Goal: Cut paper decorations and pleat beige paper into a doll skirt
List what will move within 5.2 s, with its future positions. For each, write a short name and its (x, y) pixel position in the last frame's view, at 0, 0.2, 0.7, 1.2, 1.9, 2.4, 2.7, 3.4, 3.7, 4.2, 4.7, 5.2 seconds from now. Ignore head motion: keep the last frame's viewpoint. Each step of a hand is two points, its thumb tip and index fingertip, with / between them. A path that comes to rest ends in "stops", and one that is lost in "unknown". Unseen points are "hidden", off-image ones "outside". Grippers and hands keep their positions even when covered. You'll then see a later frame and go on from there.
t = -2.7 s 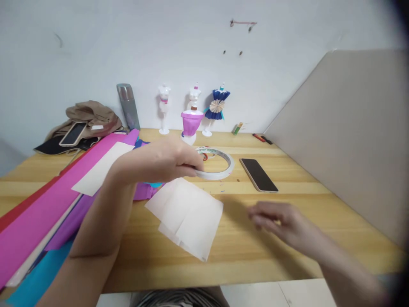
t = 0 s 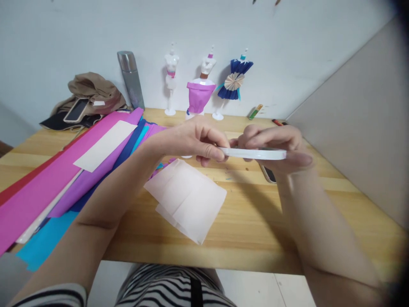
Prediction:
white double-sided tape roll: (252, 153) (238, 139) (237, 137) (231, 138) (231, 144) (225, 143) (226, 138) (225, 138) (202, 158) (197, 167) (205, 160) (202, 149)
long creased beige paper: (188, 200) (188, 200) (188, 200) (188, 200) (180, 212) (188, 209) (188, 209) (189, 223) (193, 235) (211, 239) (219, 214) (216, 205)
left hand: (225, 160)/(221, 162) (218, 150)/(213, 154) (219, 146)/(210, 153) (212, 145)/(210, 153) (213, 152)/(206, 155) (211, 149)/(206, 154) (207, 147)/(206, 154) (210, 150)/(214, 153) (197, 167)/(204, 170) (187, 177)/(199, 173) (214, 154)/(205, 159) (213, 154)/(206, 155)

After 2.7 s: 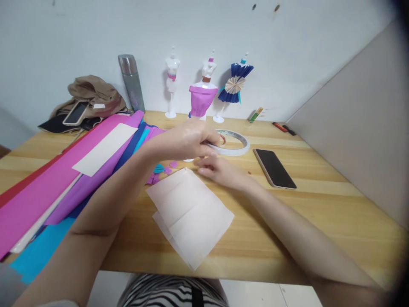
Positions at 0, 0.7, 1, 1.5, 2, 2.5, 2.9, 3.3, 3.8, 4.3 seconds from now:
white double-sided tape roll: (229, 142) (227, 142) (204, 162) (198, 171) (208, 164) (205, 154) (202, 145) (210, 148) stops
long creased beige paper: (190, 216) (191, 231) (196, 244) (215, 247) (224, 222) (220, 212) (231, 212) (254, 193) (315, 181) hidden
left hand: (209, 151)/(208, 159) (212, 154)/(216, 158) (198, 171)/(205, 174) (189, 181)/(201, 177) (217, 159)/(207, 163) (215, 159)/(209, 160) (208, 153)/(210, 142) (200, 144)/(210, 136) stops
right hand: (198, 172)/(204, 173) (188, 195)/(191, 195) (190, 213)/(193, 207) (205, 212)/(211, 212) (216, 170)/(215, 174) (213, 162)/(224, 163) (218, 158)/(229, 165) (249, 129)/(256, 134) (239, 122)/(247, 131) unknown

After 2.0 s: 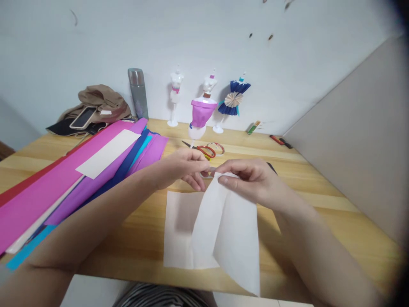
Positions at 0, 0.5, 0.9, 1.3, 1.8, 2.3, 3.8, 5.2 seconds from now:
white double-sided tape roll: (207, 172) (204, 162) (202, 154) (209, 156) (210, 156) (209, 156) (210, 167) (211, 155)
long creased beige paper: (220, 229) (217, 219) (227, 219) (250, 203) (307, 193) hidden (246, 216) (240, 213)
left hand: (215, 168)/(206, 171) (214, 167)/(208, 168) (207, 161)/(210, 151) (200, 153)/(209, 145) (200, 150)/(209, 143) (200, 150)/(208, 144) (214, 171)/(215, 165) (210, 169)/(219, 175)
right hand: (214, 178)/(213, 181) (212, 171)/(222, 171) (216, 166)/(226, 174) (246, 142)/(252, 146) (237, 134)/(245, 142) unknown

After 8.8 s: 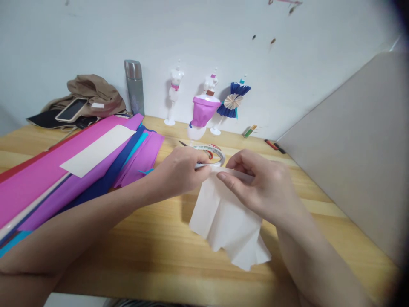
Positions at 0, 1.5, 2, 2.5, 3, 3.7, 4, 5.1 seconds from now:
long creased beige paper: (229, 217) (227, 215) (222, 212) (219, 207) (220, 211) (219, 213) (220, 213) (218, 208)
left hand: (205, 166)/(205, 176) (207, 169)/(199, 179) (209, 165)/(207, 175) (201, 160)/(200, 171) (204, 163)/(196, 175) (202, 164)/(196, 177) (201, 165)/(192, 175) (198, 164)/(190, 173)
right hand: (221, 172)/(232, 175) (216, 169)/(228, 179) (215, 168)/(228, 176) (215, 167)/(219, 174) (213, 169)/(216, 178) (211, 169)/(219, 181) (210, 167)/(221, 182) (211, 167)/(221, 179)

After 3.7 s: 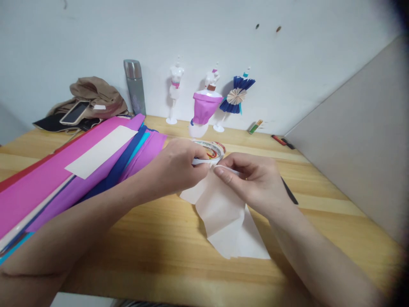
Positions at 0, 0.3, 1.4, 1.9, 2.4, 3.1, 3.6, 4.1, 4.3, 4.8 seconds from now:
left hand: (204, 162)/(198, 176) (203, 163)/(194, 174) (200, 163)/(191, 172) (198, 161)/(189, 169) (202, 162)/(194, 172) (203, 162)/(196, 173) (203, 163)/(196, 175) (201, 167)/(196, 177) (202, 170)/(195, 178) (204, 162)/(193, 171)
right hand: (214, 167)/(223, 180) (213, 166)/(225, 180) (213, 165)/(225, 178) (214, 167)/(218, 175) (213, 169)/(214, 177) (212, 169)/(216, 178) (214, 167)/(223, 179) (213, 168)/(224, 180) (213, 166)/(227, 178) (215, 167)/(226, 177)

